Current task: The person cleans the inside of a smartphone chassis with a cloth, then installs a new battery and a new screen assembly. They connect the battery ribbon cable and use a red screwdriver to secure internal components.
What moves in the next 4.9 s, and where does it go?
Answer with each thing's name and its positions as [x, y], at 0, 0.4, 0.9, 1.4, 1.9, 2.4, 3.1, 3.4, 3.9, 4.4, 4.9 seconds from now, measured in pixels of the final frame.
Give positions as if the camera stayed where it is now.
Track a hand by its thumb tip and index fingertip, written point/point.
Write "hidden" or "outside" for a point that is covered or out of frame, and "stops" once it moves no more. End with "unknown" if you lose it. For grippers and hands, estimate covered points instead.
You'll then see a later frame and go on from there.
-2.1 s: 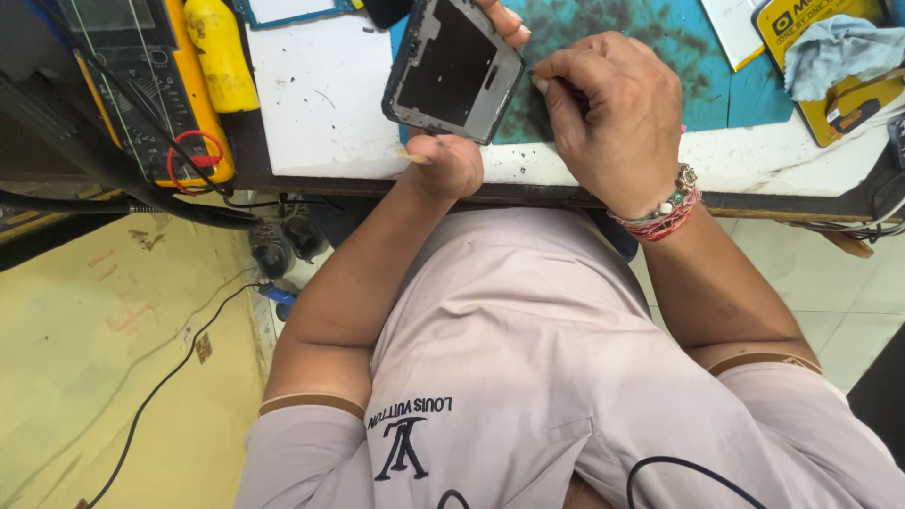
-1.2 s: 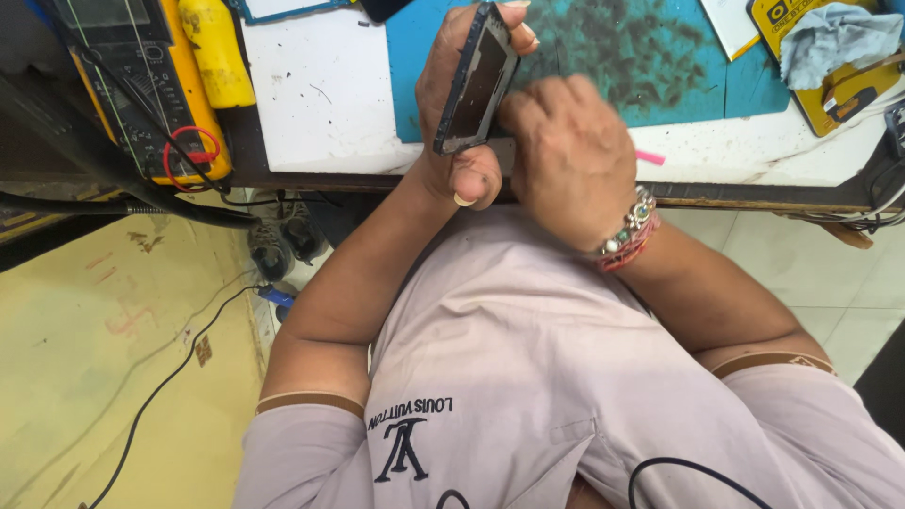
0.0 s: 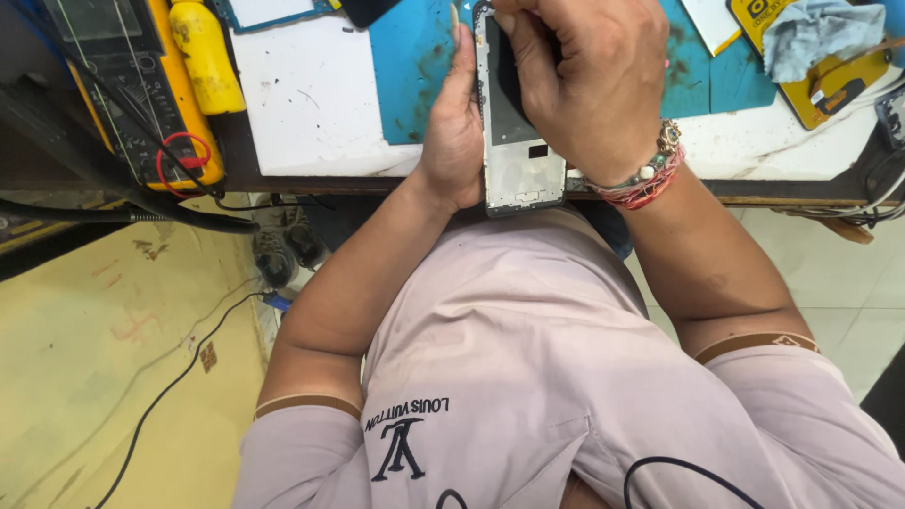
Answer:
smartphone chassis: [512, 106] [511, 111] [516, 109] [514, 109] [520, 96] [520, 92] [511, 94] [511, 94] [509, 98] [521, 89] [524, 96]
pink craft knife: [666, 64] [652, 71] [666, 46] [664, 70] [624, 164] hidden hidden hidden [666, 89] [638, 159] [637, 162]
left hand: [460, 36]/[528, 28] [460, 42]/[516, 14] [470, 39]/[525, 19] [472, 40]/[529, 30] [457, 24]/[560, 38] [468, 23]/[566, 32] [471, 26]/[533, 18] [471, 28]/[533, 17] [464, 34]/[526, 10] [459, 28]/[565, 34] [468, 23]/[566, 43]
right hand: [521, 21]/[507, 12] [516, 32]/[498, 28] [513, 10]/[506, 6] [532, 53]/[510, 50] [506, 190]/[485, 173] [551, 103]/[541, 104] [516, 3]/[520, 21] outside/[521, 25] [504, 69]/[499, 68] [508, 175]/[482, 164] [527, 217]/[491, 201]

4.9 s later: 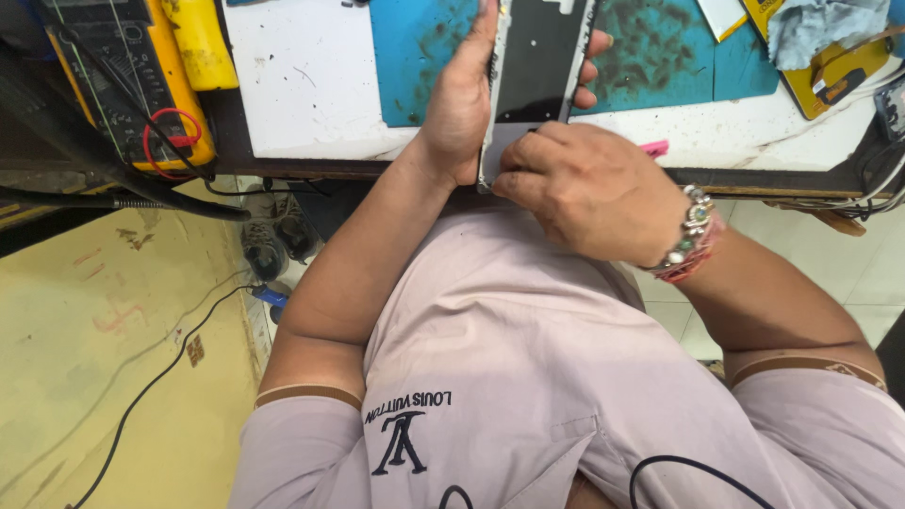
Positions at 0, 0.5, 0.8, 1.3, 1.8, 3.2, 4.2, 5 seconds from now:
smartphone chassis: [534, 79] [491, 47] [444, 40] [431, 46] [556, 127] [526, 117] [530, 117] [537, 94]
pink craft knife: [651, 148] hidden hidden hidden [738, 48] [572, 46] [575, 71] hidden
left hand: [478, 1]/[580, 23] outside outside [280, 69]/outside [438, 66]/[597, 44] [479, 50]/[553, 42] [485, 49]/[557, 50] [484, 44]/[578, 58]
right hand: [535, 205]/[498, 187] [486, 180]/[489, 142] [555, 185]/[548, 185] [597, 43]/[620, 33] [623, 72]/[619, 37] [545, 25]/[541, 10] [541, 62]/[533, 46] [527, 153]/[514, 135]

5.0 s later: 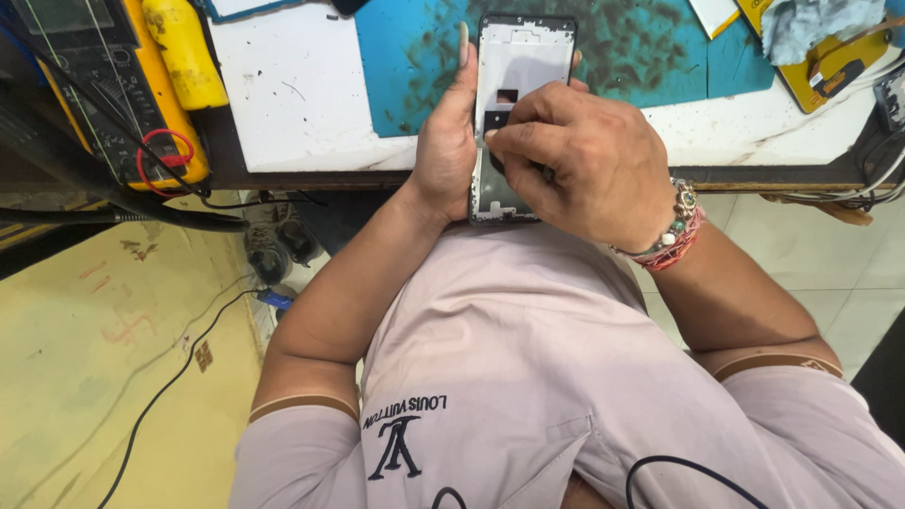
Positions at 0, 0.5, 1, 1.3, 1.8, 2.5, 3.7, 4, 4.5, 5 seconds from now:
smartphone chassis: [518, 99] [515, 114] [510, 114] [507, 115] [523, 111] [512, 110] [515, 100] [509, 99] [503, 90] [438, 34]
pink craft knife: hidden hidden hidden hidden [624, 179] hidden [635, 157] [618, 183] [630, 118] outside
left hand: [462, 50]/[558, 61] [458, 48]/[558, 48] [461, 46]/[537, 43] [464, 51]/[534, 42] [466, 44]/[564, 43] [467, 42]/[536, 33] [459, 39]/[553, 43] [449, 34]/[553, 31] [443, 22]/[543, 29] [438, 92]/outside
right hand: [508, 159]/[495, 142] [492, 225]/[481, 212] [542, 87]/[531, 75] [532, 37]/[510, 21] [509, 233]/[483, 215] [525, 17]/[516, 15] [505, 159]/[474, 139] [497, 196]/[466, 175] [542, 210]/[510, 196] [634, 41]/[634, 13]

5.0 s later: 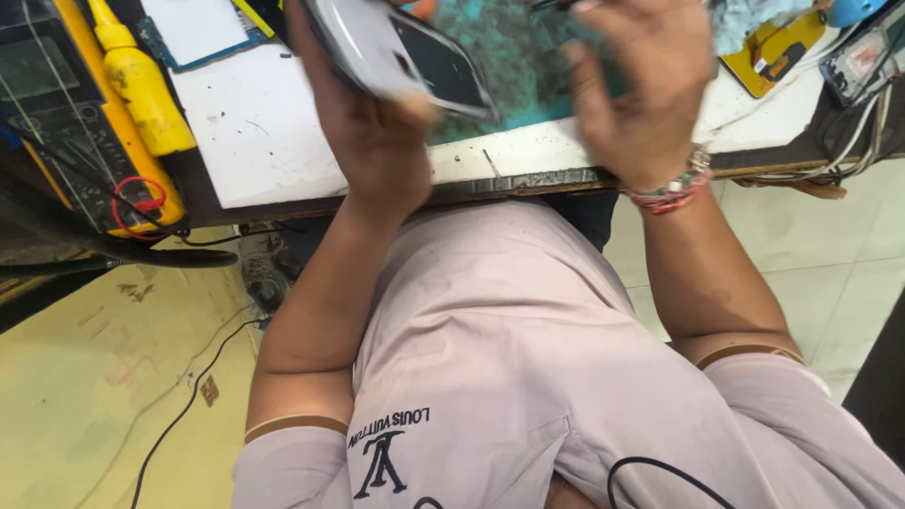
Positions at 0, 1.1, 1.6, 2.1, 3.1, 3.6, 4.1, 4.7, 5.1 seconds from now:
smartphone chassis: [403, 54] [455, 83] [459, 89] [464, 91] [473, 108] [442, 44] [461, 77] [472, 73] [479, 72]
pink craft knife: [554, 4] hidden outside stops
light blue cleaning cloth: [747, 17] [538, 96] [533, 90] [520, 79] [637, 131] [655, 76] [516, 58] [510, 37] [535, 100]
left hand: [406, 108]/outside [537, 174]/[501, 110] [531, 174]/[506, 114] [517, 154]/[506, 120] [514, 187]/[552, 80] [511, 137]/outside [505, 120]/[459, 6] [500, 120]/[455, 8] [508, 122]/[460, 9]
right hand: [602, 48]/[598, 21] [552, 106]/[555, 100] [551, 103]/[573, 101] [540, 99]/[557, 96] [659, 119]/[665, 124] [676, 87]/[683, 90] [512, 60]/[527, 60] [514, 47]/[528, 52] [534, 92]/[552, 95]

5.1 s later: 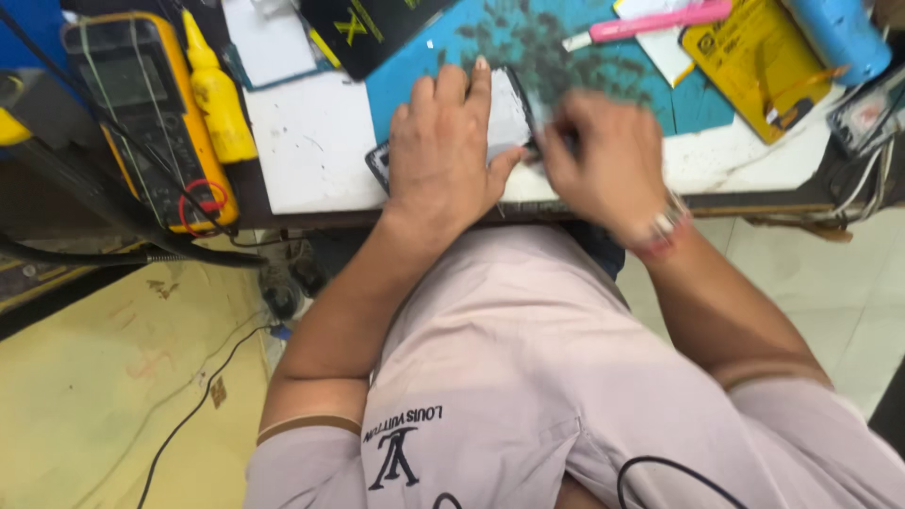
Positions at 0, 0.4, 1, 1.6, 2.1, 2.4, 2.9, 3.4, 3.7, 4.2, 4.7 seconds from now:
smartphone chassis: [495, 113] [493, 114] [470, 124] [489, 119] [475, 93] [477, 117] [470, 125] [444, 126] [473, 122] [476, 127] [478, 128]
light blue cleaning cloth: [544, 139] [518, 122] [499, 77] [548, 161] [611, 105] [621, 87] [450, 95] [431, 95] [520, 77] [548, 136] [549, 81]
left hand: [520, 156]/[479, 61] [523, 163]/[483, 61] [519, 161]/[484, 60] [521, 158]/[483, 61] [407, 93]/[397, 73] [429, 180]/[364, 120] [503, 179]/[496, 155] [493, 185]/[502, 161] [498, 174]/[494, 152] [500, 177]/[500, 158] [501, 182]/[499, 159]
right hand: [544, 130]/[560, 133] [531, 116]/[544, 109] [516, 68]/[526, 69] [562, 167]/[578, 163] [619, 125]/[625, 123] [619, 103]/[635, 95] [490, 99]/[493, 93] [459, 97]/[462, 91] [551, 83]/[559, 85] [560, 153]/[573, 159] [567, 82]/[576, 92]

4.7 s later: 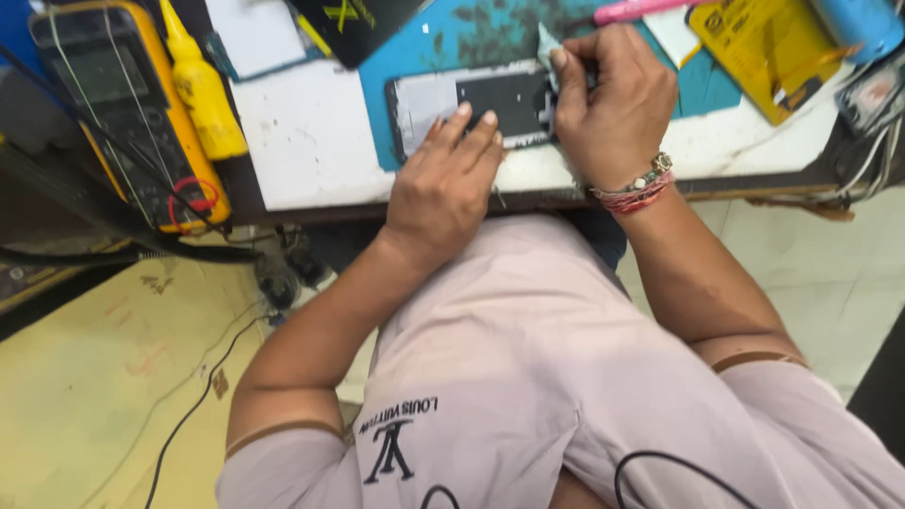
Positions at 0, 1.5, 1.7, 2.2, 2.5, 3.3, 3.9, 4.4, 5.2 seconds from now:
smartphone chassis: [474, 105] [468, 111] [468, 111] [468, 111] [468, 111] [443, 114] [444, 121] [448, 110] [453, 126]
light blue cleaning cloth: [549, 51] [704, 13] stops
black replacement screen assembly: [356, 23] outside [418, 5] [531, 45] outside [605, 91] [569, 101] [589, 83] [534, 107]
left hand: [498, 162]/[496, 138] [394, 5]/outside unknown
right hand: [567, 54]/[576, 65] [559, 127]/[587, 137] [557, 131]/[595, 95] [535, 112]/outside [605, 115]/outside [601, 140]/[571, 40] [568, 161]/[533, 43] [597, 137]/[561, 35] [558, 166]/[523, 45]

